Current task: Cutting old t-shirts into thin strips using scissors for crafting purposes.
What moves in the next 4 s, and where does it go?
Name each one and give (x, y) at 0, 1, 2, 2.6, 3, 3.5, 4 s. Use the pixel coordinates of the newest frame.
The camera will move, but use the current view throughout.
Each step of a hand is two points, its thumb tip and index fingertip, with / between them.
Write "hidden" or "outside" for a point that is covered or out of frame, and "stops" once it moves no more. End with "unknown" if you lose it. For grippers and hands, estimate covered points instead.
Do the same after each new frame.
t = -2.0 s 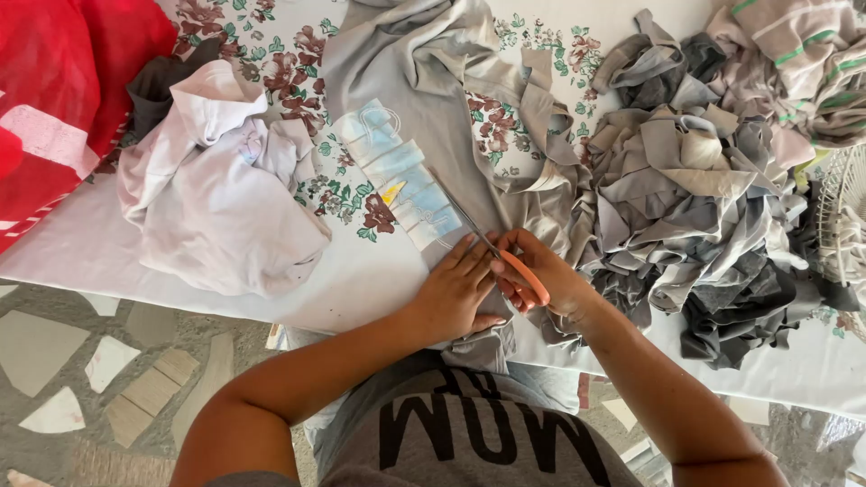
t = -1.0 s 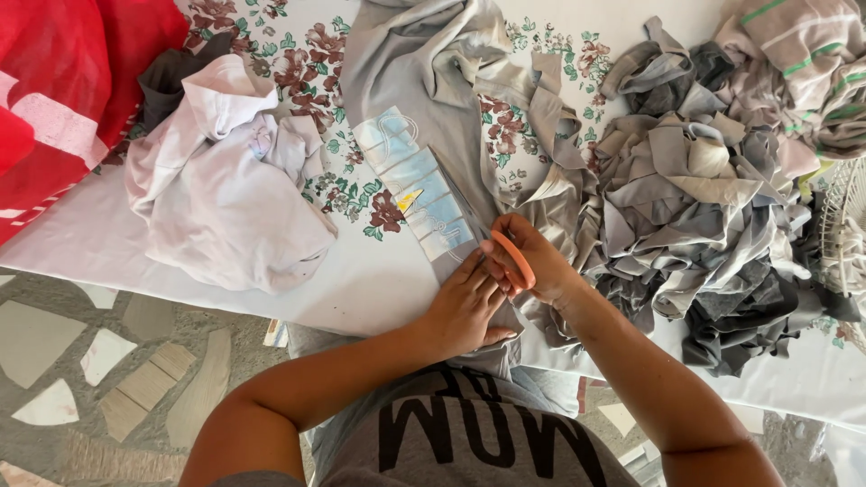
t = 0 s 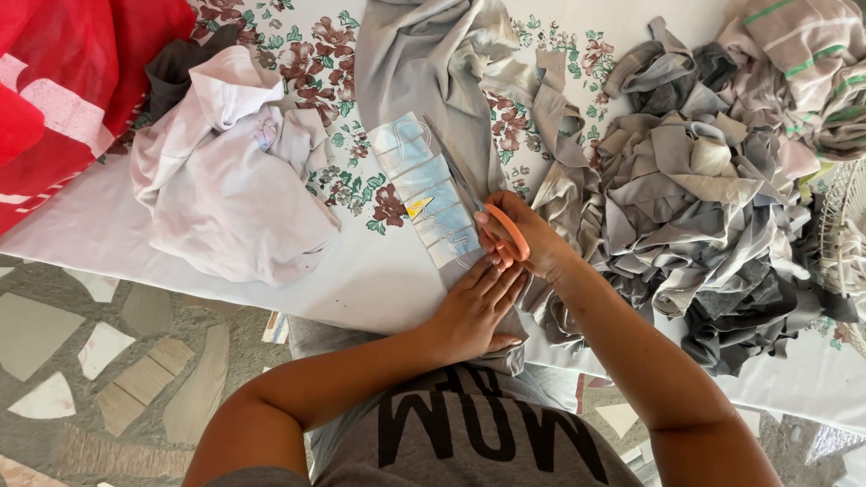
orange-handled scissors: (483, 210) (484, 203) (538, 261) (516, 255) (507, 267) (508, 258) (503, 261)
gray t-shirt fabric: (448, 146) (448, 149) (476, 161) (460, 155) (460, 161) stops
gray fabric piece with blue print: (426, 196) (430, 198) (465, 252) (467, 248) (464, 255) stops
left hand: (515, 343)/(525, 275) (521, 345)/(531, 284) (451, 104)/(452, 70) (468, 270)/(482, 234) (473, 285)/(490, 240) (492, 311)/(506, 240) (495, 319)/(510, 247)
right hand: (479, 212)/(485, 211) (479, 207)/(484, 202) (540, 272)/(533, 263) (512, 268)/(518, 249) (503, 279)/(512, 256) (503, 274)/(513, 254) (499, 277)/(506, 259)

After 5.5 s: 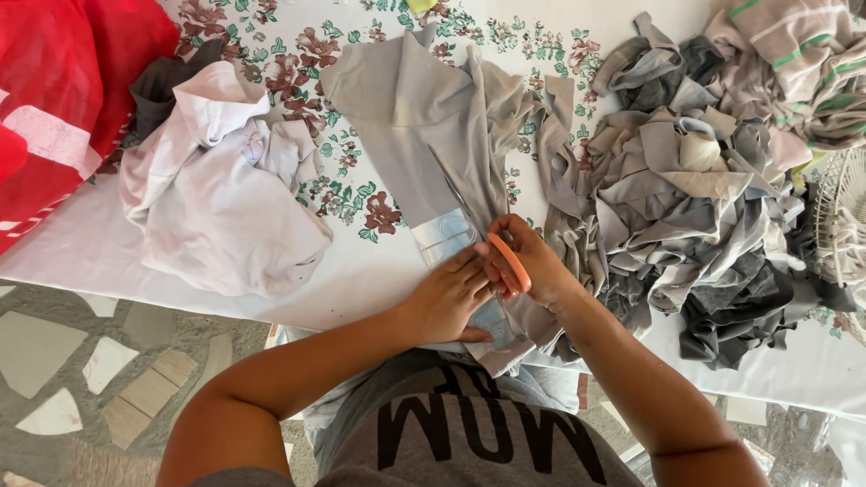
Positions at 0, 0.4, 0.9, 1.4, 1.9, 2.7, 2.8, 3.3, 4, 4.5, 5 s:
orange-handled scissors: (484, 234) (475, 216) (482, 207) (482, 207) (479, 198) (463, 185) (458, 177) (450, 159) (437, 131) (422, 100) (578, 134)
gray t-shirt fabric: (449, 173) (452, 176) (450, 173) (446, 168) (445, 160) (440, 159) (439, 160) (439, 159) (441, 159) (448, 164) (481, 171)
gray fabric piece with blue print: (465, 277) (468, 284) (464, 281) (463, 281) (471, 283) (470, 285) (470, 285) (472, 286) (470, 290) (469, 289) (428, 243)
left hand: (498, 345)/(498, 278) (494, 350)/(509, 281) (383, 100)/(387, 40) (383, 123)/(337, 83) (468, 242)/(467, 201) (473, 287)/(476, 227) (476, 290)/(476, 231) (476, 291)/(480, 227) (475, 298)/(489, 229) (475, 300)/(491, 230) (434, 257)/(449, 254)
right hand: (480, 246)/(488, 233) (470, 229)/(480, 216) (480, 215)/(474, 194) (479, 215)/(473, 194) (475, 210)/(481, 199) (458, 197)/(469, 188) (453, 187)/(464, 181) (442, 172)/(457, 170) (433, 139)/(445, 144) (413, 108)/(427, 110) (581, 158)/(569, 138)

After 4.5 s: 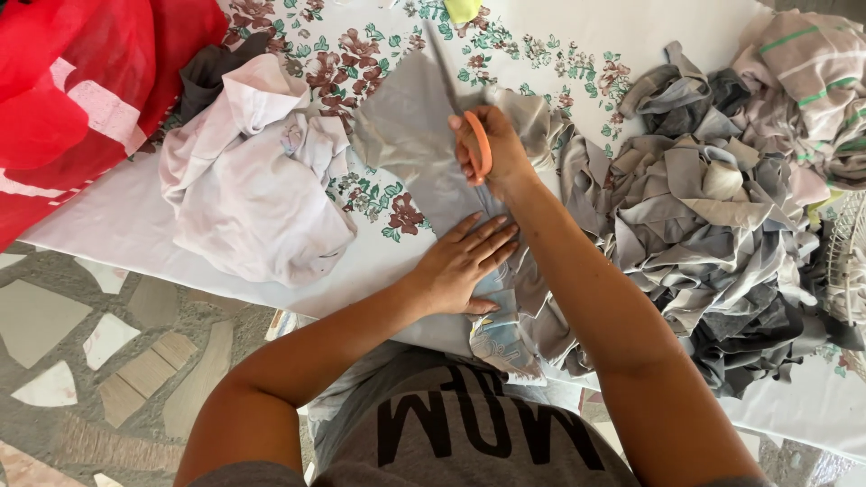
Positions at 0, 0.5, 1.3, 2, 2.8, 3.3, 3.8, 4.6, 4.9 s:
orange-handled scissors: (461, 110) (614, 155) (593, 264) (594, 199) (566, 260) (566, 311) (548, 287) (530, 276) (529, 270)
gray t-shirt fabric: (480, 173) (514, 183) (496, 204) (503, 169) (491, 147) (505, 159) stops
gray fabric piece with blue print: (490, 298) (455, 249) (352, 87) stops
left hand: (494, 309)/(517, 241) (459, 263)/(474, 261) (451, 138)/(447, 80) (483, 118)/(475, 62) (513, 226)/(509, 163) (509, 236)/(501, 231) (508, 228)/(501, 229) (504, 274)/(505, 232) (506, 276)/(505, 236)
right hand: (453, 116)/(464, 119) (617, 178)/(604, 158) (582, 266)/(587, 233) (576, 226)/(598, 193) (577, 278)/(565, 258) (576, 326)/(557, 320) (554, 300)/(538, 290) (527, 287)/(524, 279) (526, 283)/(525, 275)

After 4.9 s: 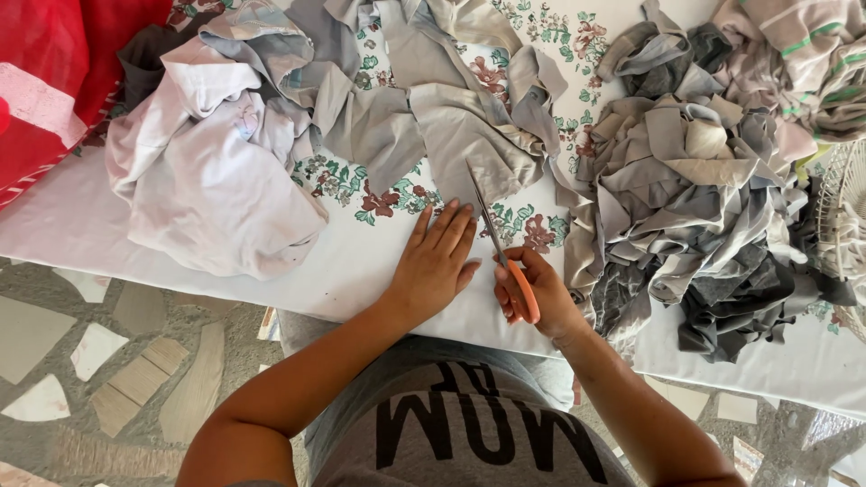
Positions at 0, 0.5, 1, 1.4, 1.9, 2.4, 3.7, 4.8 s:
orange-handled scissors: (502, 253) (503, 244) (502, 237) (500, 235) (513, 254) (516, 244) (531, 239) (531, 232)
left hand: (479, 260)/(474, 219) (478, 260)/(473, 221) (478, 261)/(479, 223) (482, 288)/(496, 223) (498, 327)/(509, 261) (498, 336)/(512, 265) (531, 335)/(535, 267) (512, 288)/(520, 223)
right hand: (500, 267)/(499, 258) (501, 255)/(498, 250) (502, 250)/(500, 243) (502, 250)/(504, 237) (513, 271)/(519, 257) (514, 258)/(521, 246) (533, 259)/(538, 240) (532, 244)/(533, 230)

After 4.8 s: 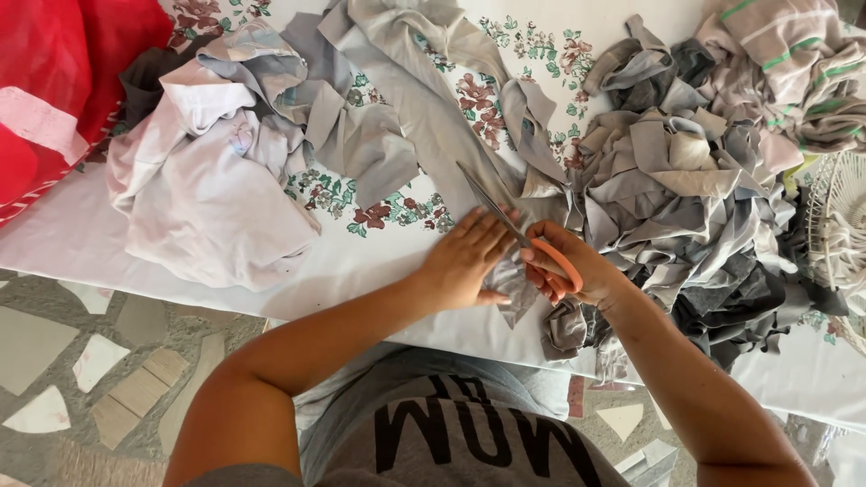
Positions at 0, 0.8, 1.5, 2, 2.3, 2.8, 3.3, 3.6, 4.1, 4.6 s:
orange-handled scissors: (525, 241) (527, 237) (516, 222) (530, 225) (535, 235) (526, 230) (516, 216) (515, 218) (533, 220) (532, 226)
gray t-shirt fabric: (451, 146) (447, 146) (437, 126) (447, 128) (453, 131) (448, 129) (453, 131) (453, 134) (458, 138) (467, 145)
left hand: (508, 296)/(514, 232) (531, 341)/(535, 272) (542, 351)/(550, 278) (531, 298)/(523, 237) (538, 317)/(532, 254) (538, 321)/(529, 260) (544, 335)/(540, 268) (545, 330)/(544, 267) (533, 287)/(523, 221) (544, 310)/(530, 254)
right hand: (527, 253)/(527, 239) (527, 251)/(528, 240) (515, 232)/(517, 221) (534, 236)/(530, 227) (539, 252)/(540, 240) (528, 242)/(530, 230) (512, 223)/(519, 214) (516, 227)/(518, 217) (537, 234)/(537, 226) (534, 239)/(536, 229)

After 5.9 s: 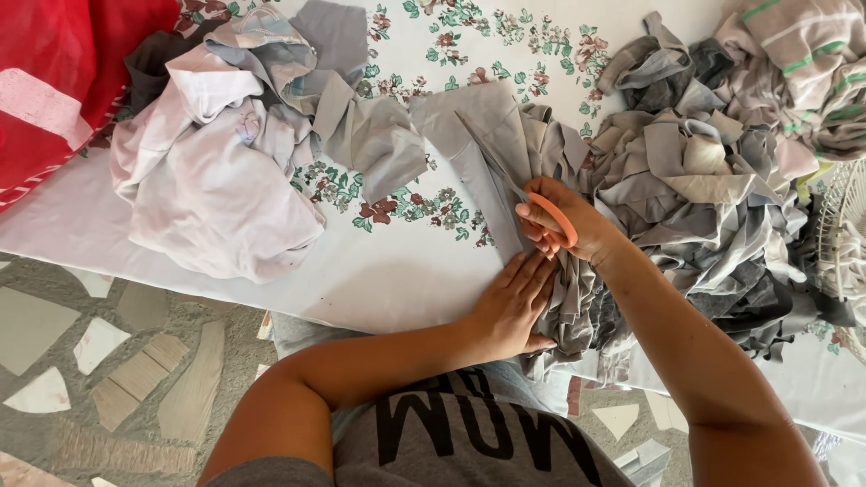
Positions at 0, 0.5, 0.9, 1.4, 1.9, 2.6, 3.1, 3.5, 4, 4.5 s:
orange-handled scissors: (524, 196) (519, 191) (515, 181) (495, 165) (500, 146) (534, 195) (543, 162) (553, 169) (514, 225) (513, 221)
gray t-shirt fabric: (490, 152) (488, 149) (480, 148) (475, 148) (472, 155) (502, 158) stops
thin gray fabric strip: hidden hidden hidden hidden hidden (491, 303) (469, 283) (475, 285) (459, 265) (475, 259)
left hand: (551, 347)/(553, 274) (520, 280)/(518, 217) (515, 296)/(517, 228) (516, 299)/(518, 229) (513, 292)/(523, 230) (495, 284)/(487, 264) (463, 268)/(450, 233) (479, 229)/(467, 203) (419, 183)/(417, 167) (455, 186)/(455, 208)
right hand: (522, 207)/(526, 200) (519, 205)/(523, 196) (512, 190)/(516, 184) (492, 173)/(498, 168) (498, 152)/(502, 143) (529, 214)/(528, 196) (529, 190)/(542, 171) (537, 194)/(553, 176) (506, 254)/(514, 216) (509, 259)/(511, 214)

